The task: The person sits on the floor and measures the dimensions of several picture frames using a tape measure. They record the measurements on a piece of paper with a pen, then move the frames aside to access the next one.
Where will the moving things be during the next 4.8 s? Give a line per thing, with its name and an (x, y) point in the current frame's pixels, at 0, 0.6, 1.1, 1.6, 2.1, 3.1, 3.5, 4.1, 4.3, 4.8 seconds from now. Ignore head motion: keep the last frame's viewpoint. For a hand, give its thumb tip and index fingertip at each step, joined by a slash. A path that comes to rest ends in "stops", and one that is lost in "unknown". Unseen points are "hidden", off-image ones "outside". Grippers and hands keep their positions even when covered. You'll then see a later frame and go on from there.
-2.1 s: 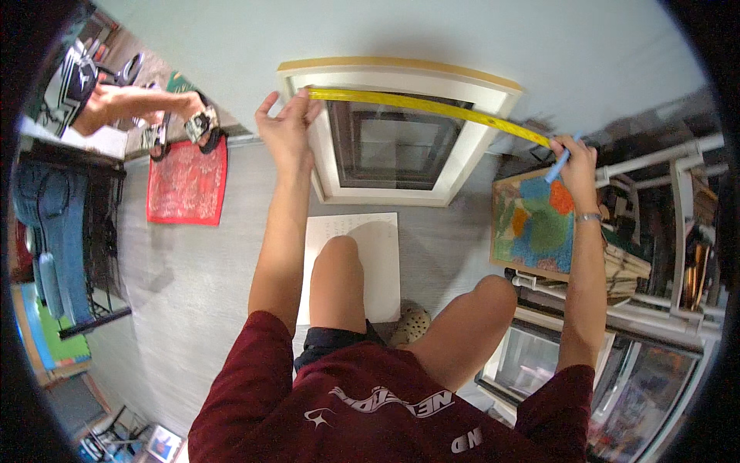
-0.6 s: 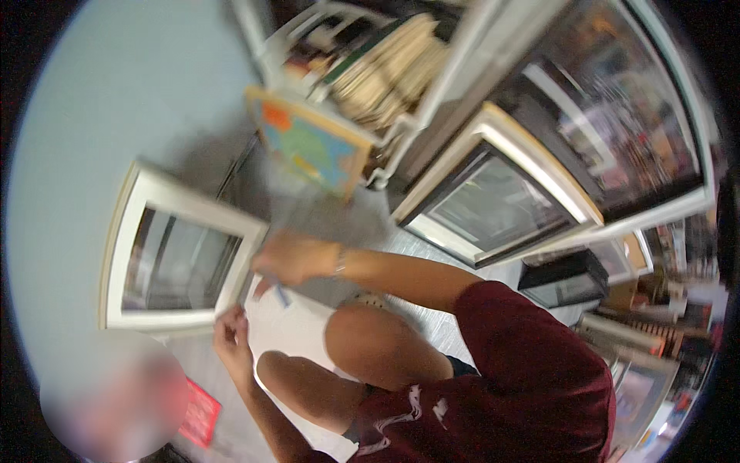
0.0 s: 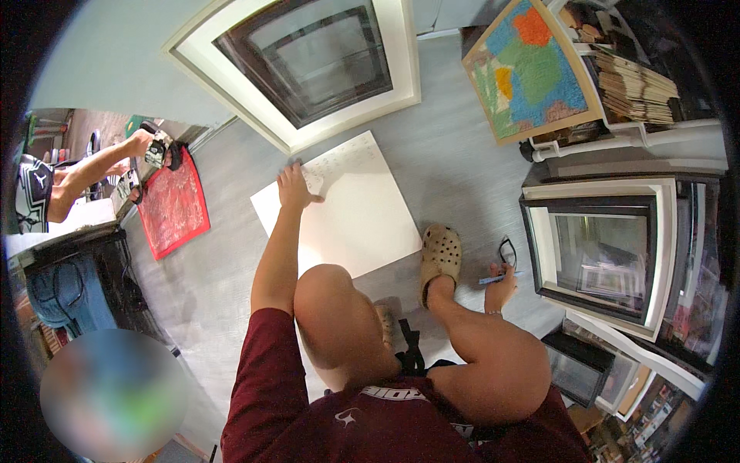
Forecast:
blue pen: (495, 279) (511, 255) (651, 283) (450, 214) (475, 262) (468, 260) (486, 259) (480, 256) (483, 254) (468, 258)
white sheet of paper with measurements: (341, 208) (316, 182) (359, 56) (415, 82) (439, 80) (437, 84) (440, 86) (429, 83) (422, 84) (411, 86)
left hand: (320, 201)/(297, 162) (236, 198)/(228, 194) (218, 144)/(252, 115) (293, 173)/(365, 142) (277, 182)/(362, 136) (272, 188)/(353, 139) (271, 191)/(349, 138) (260, 195)/(340, 142) (252, 203)/(334, 142) (250, 202)/(324, 142)
right hand: (494, 264)/(505, 265) (515, 239)/(516, 236) (658, 201)/(652, 149) (404, 150)/(393, 137) (420, 172)/(406, 174) (408, 178)/(401, 183) (421, 179)/(415, 184) (413, 171)/(405, 179) stops

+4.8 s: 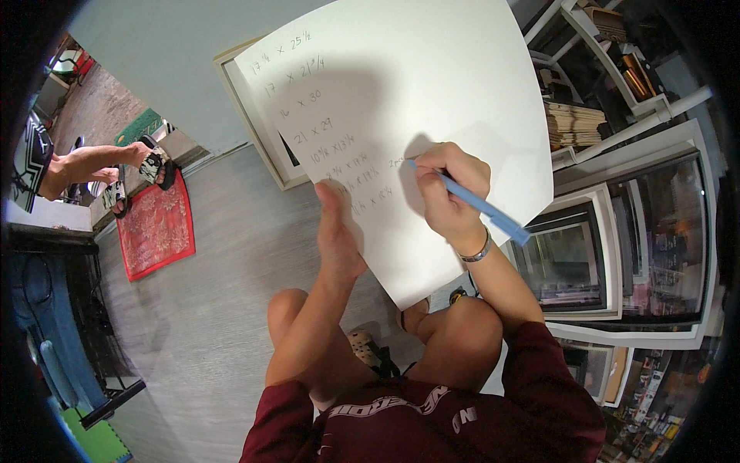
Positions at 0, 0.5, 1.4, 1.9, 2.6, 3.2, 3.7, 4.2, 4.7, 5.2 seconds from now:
yellow tape measure: (458, 295) (458, 295) (458, 295) (458, 295) (458, 295) (458, 295) (458, 295) (458, 295) (460, 299) (460, 237)
blue pen: (472, 199) (562, 202) (380, 251) stops
white sheet of paper with measurements: (405, 133) (292, 110) (294, 261) stops
white picture frame with light wood edge: (257, 118) (257, 118) (257, 118) (333, 86) (489, 134) (572, 268) (568, 269) (566, 266) (546, 262) (546, 262)
left hand: (317, 185)/(365, 157) (206, 212)/(216, 226) (263, 234)/(252, 214) (230, 109)/(212, 108) (247, 86)/(235, 79) (551, 201)/(545, 182) (566, 203)/(558, 192) (565, 203)/(560, 190) (446, 232)/(437, 220) (437, 208)/(427, 211)
right hand: (432, 164)/(429, 168) (553, 177)/(558, 155) (402, 213)/(407, 214) (368, 72)/(386, 66) (518, 169)/(520, 167) (565, 334)/(563, 336) (570, 322)/(564, 327) (572, 318)/(569, 326) (446, 309)/(468, 291) (456, 238)/(457, 230)

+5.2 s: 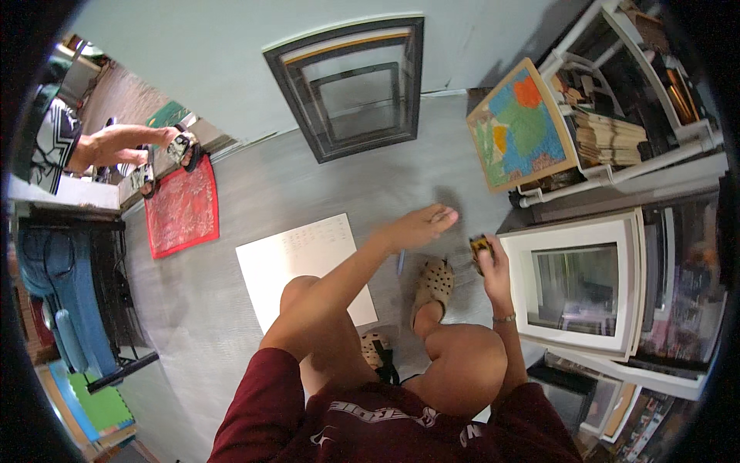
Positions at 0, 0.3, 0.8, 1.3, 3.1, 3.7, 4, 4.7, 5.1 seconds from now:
yellow tape measure: (481, 250) (419, 204) (422, 111) (436, 34) (328, 67) (318, 78) (315, 78) (402, 164) (394, 184)
left hand: (458, 218)/(450, 219) (412, 184)/(410, 191) (343, 117)/(342, 117) (278, 63)/(258, 71) (335, 155)/(334, 155) (338, 153)/(339, 152) (339, 151)/(339, 152) (378, 205)/(373, 197) (315, 256)/(295, 224)
right hand: (477, 250)/(479, 241) (406, 219)/(417, 174) (423, 119)/(419, 110) (430, 33)/(439, 30) outside (277, 24)/(286, 17) (275, 23)/(286, 17) (394, 175)/(387, 149) (364, 199)/(369, 178)

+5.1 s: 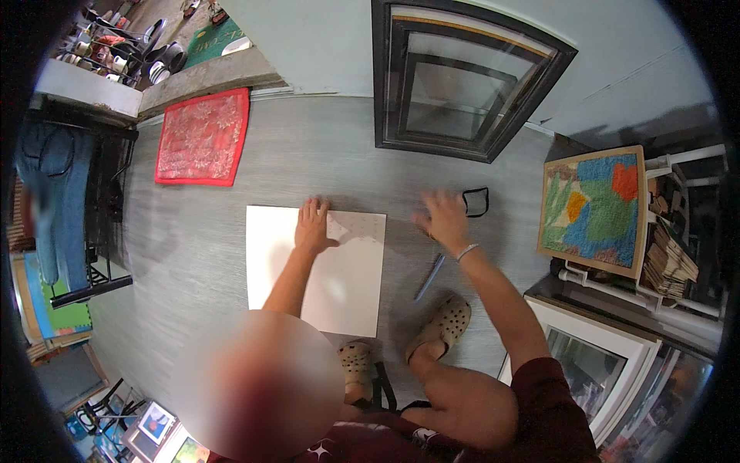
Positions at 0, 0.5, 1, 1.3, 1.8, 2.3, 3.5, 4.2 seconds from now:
yellow tape measure: (466, 213) (445, 232) stops
white sheet of paper with measurements: (324, 272) (321, 283) (135, 255) (95, 323) (71, 333) (412, 194) (528, 231) (39, 296)
large black picture frame: (460, 81) (461, 80) (455, 89) (454, 100) (540, 174) hidden (593, 404) outside
left hand: (336, 244)/(328, 201) (317, 237)/(315, 214) (146, 210)/(156, 191) (141, 231)/(150, 207) (146, 209)/(158, 184) (200, 180)/(210, 154) (268, 160)/(282, 135) (181, 218)/(189, 193)
right hand: (418, 208)/(431, 186) (497, 30)/(510, 8) (504, 44)/(515, 31) (516, 59)/(523, 42) (634, 152)/(647, 140) (624, 366)/(637, 369) (595, 405)/(606, 403) (429, 286)/(446, 283)

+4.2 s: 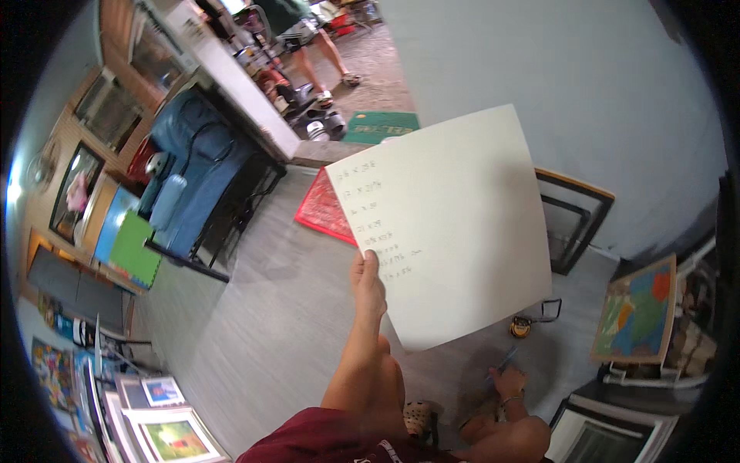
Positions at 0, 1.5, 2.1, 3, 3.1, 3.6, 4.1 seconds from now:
blue pen: (505, 360) (466, 291) (486, 284) (502, 296) (501, 297) (502, 300) (511, 301)
white sheet of paper with measurements: (451, 226) (468, 232) (462, 241) (471, 246) (471, 246) (468, 247) (474, 250)
left hand: (363, 253)/(371, 241) (395, 265)/(429, 247) (397, 271)/(442, 257) (406, 273)/(450, 258) stops
right hand: (493, 370)/(506, 371) (462, 284)/(464, 275) (483, 280)/(482, 280) (490, 286)/(489, 288) (490, 287)/(490, 289) (490, 288)/(487, 289) (495, 288)/(494, 290)

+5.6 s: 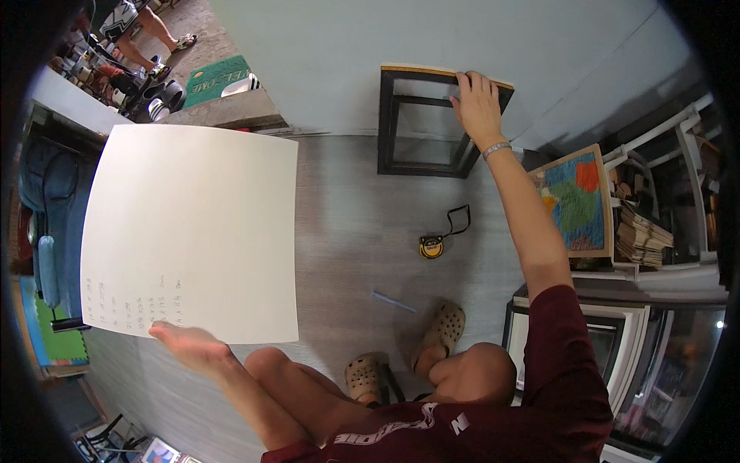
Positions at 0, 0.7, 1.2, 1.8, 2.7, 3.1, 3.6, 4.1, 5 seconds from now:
yellow tape measure: (431, 245) (431, 245) (431, 245) (431, 245) (431, 245) (431, 245) (440, 254) (492, 330) (520, 461)
white sheet of paper with measurements: (191, 231) (213, 211) (231, 186) (250, 174) (224, 179) (277, 223) (318, 250) (446, 292) (446, 292)
black picture frame with gold edge: (437, 122) (459, 141) (549, 283) (539, 349) (540, 354) stops
left hand: (149, 331)/(153, 311) (154, 303)/(159, 283) (162, 266)/(176, 251) (177, 238)/(191, 230) (161, 246)/(167, 237) (209, 254)/(224, 244) (269, 252)/(260, 245) (480, 328)/(483, 317) (425, 236)/(423, 223)
right hand: (455, 94)/(461, 73) (495, 129)/(499, 116) (594, 318)/(610, 306) (577, 374)/(587, 368) (583, 372)/(592, 371) (437, 282)/(447, 255) (442, 246)/(442, 242) (481, 335)/(506, 309) (525, 454)/(519, 459)

